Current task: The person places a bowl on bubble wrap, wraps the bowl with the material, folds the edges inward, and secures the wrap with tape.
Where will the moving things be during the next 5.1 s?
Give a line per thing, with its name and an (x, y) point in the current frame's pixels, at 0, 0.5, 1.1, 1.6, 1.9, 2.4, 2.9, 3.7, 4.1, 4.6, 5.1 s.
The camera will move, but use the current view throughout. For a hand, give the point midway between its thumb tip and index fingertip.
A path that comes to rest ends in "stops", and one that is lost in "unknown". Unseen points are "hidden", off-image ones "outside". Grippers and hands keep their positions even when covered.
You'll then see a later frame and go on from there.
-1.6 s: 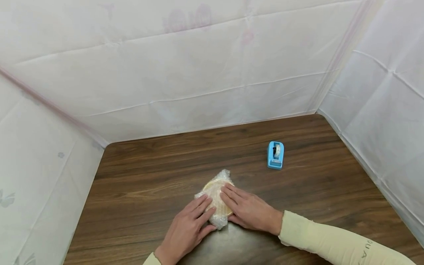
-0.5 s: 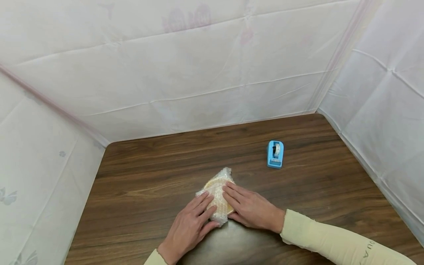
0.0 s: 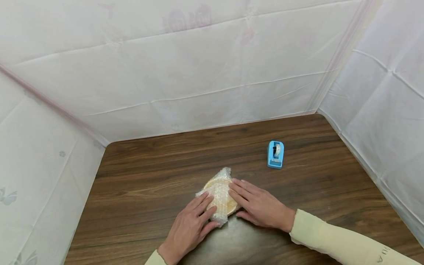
piece of clear tape: hidden hidden hidden hidden hidden hidden (275, 162) (275, 162) (276, 163) (273, 170) (254, 173)
right hand: (228, 204) (249, 179) (274, 158) (271, 160) (272, 157) (271, 161) (272, 165) (271, 168) (270, 168) (268, 172) (249, 170)

